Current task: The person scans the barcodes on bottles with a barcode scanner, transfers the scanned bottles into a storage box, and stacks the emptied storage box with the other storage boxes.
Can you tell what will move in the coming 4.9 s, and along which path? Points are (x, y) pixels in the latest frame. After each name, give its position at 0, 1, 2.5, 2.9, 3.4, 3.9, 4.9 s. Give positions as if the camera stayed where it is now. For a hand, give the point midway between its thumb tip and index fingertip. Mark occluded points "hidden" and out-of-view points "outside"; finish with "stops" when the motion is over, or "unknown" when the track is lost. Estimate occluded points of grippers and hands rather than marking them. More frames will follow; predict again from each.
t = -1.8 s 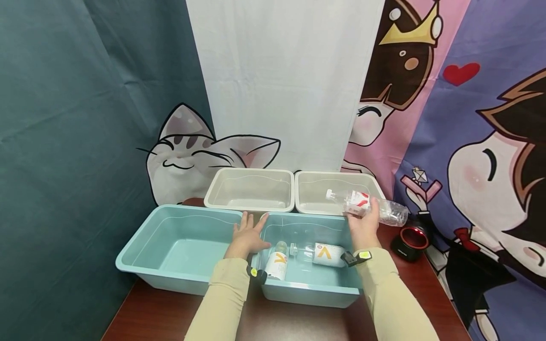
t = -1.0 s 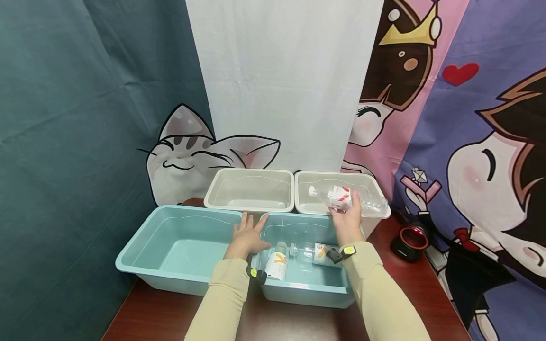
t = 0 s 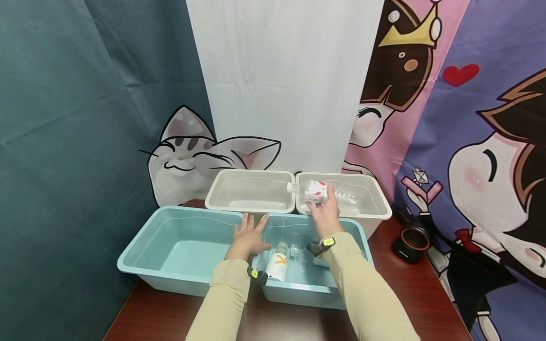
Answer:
clear bottle with red and white label: (322, 192) (302, 190) (281, 190) (275, 189) (267, 189) (264, 188) (260, 200)
right hand: (328, 186) (306, 182) (289, 186) (286, 188) (276, 190) stops

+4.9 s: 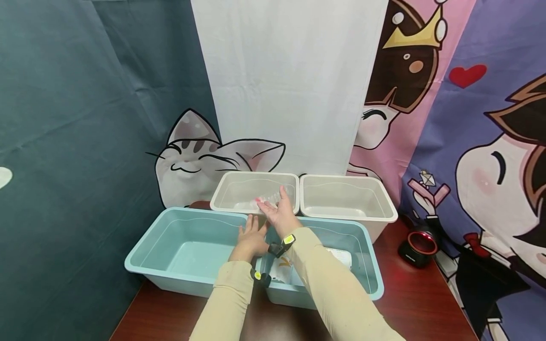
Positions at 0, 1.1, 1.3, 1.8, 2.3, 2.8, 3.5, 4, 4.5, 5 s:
right hand: (279, 196) (297, 193) (300, 190) (306, 191) (305, 206) (306, 230) (316, 252) (320, 261) (326, 269) (325, 264)

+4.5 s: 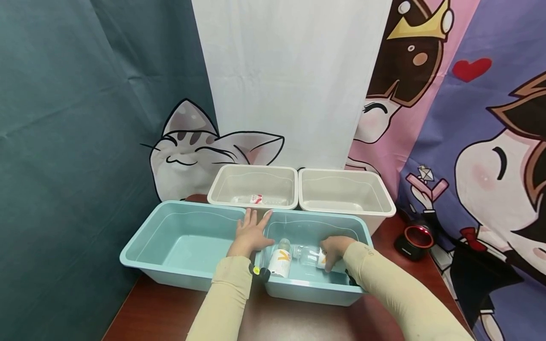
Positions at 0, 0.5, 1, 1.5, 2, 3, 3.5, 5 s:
clear bottle with white label and yellow V: (322, 257) (322, 255) (321, 248) (316, 240) (319, 231) (328, 212) (332, 208) (341, 199)
right hand: (324, 263) (324, 258) (323, 255) (316, 245) (315, 235) (324, 215) (330, 209) (341, 199)

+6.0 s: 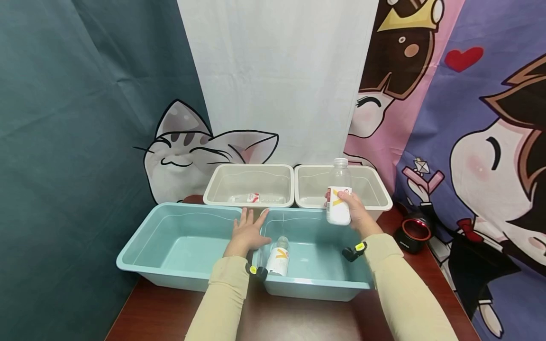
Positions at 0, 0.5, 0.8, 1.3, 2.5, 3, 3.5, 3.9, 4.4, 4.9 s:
clear bottle with white label and yellow V: (340, 192) (352, 186) (359, 184) (378, 180) (412, 186) (416, 188) (419, 190) (423, 194) (429, 195) (437, 192)
right hand: (336, 192) (349, 186) (356, 183) (373, 180) (408, 185) (412, 187) (413, 191) (418, 194) (425, 194) (435, 191)

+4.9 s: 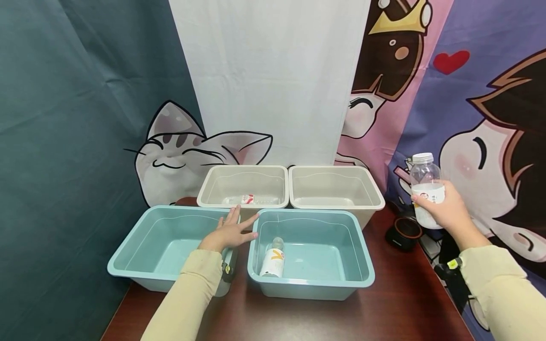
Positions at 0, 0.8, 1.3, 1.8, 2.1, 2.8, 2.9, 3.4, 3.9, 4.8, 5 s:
clear bottle with white label and yellow V: (427, 191) (427, 194) (428, 196) (427, 200) (429, 200) (430, 201) (430, 201) (430, 203) (427, 204) (411, 212) (409, 213)
right hand: (425, 190) (426, 192) (427, 195) (428, 201) (429, 202) (431, 202) (431, 203) (431, 204) (428, 207) (416, 216) (413, 218)

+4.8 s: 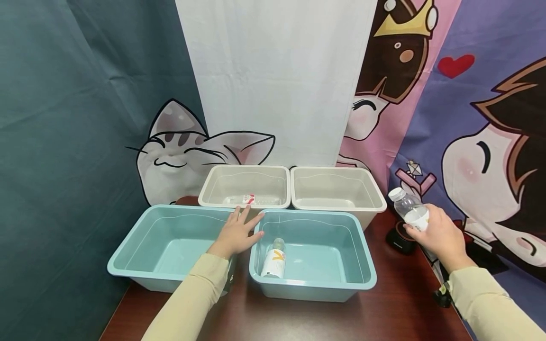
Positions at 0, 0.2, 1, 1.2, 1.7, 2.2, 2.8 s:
clear bottle with white label and yellow V: (414, 215) (411, 216) (405, 223) (403, 226) (399, 230) (399, 230) (404, 221)
right hand: (418, 219) (415, 221) (409, 229) (406, 231) (404, 234) (403, 233) (408, 225)

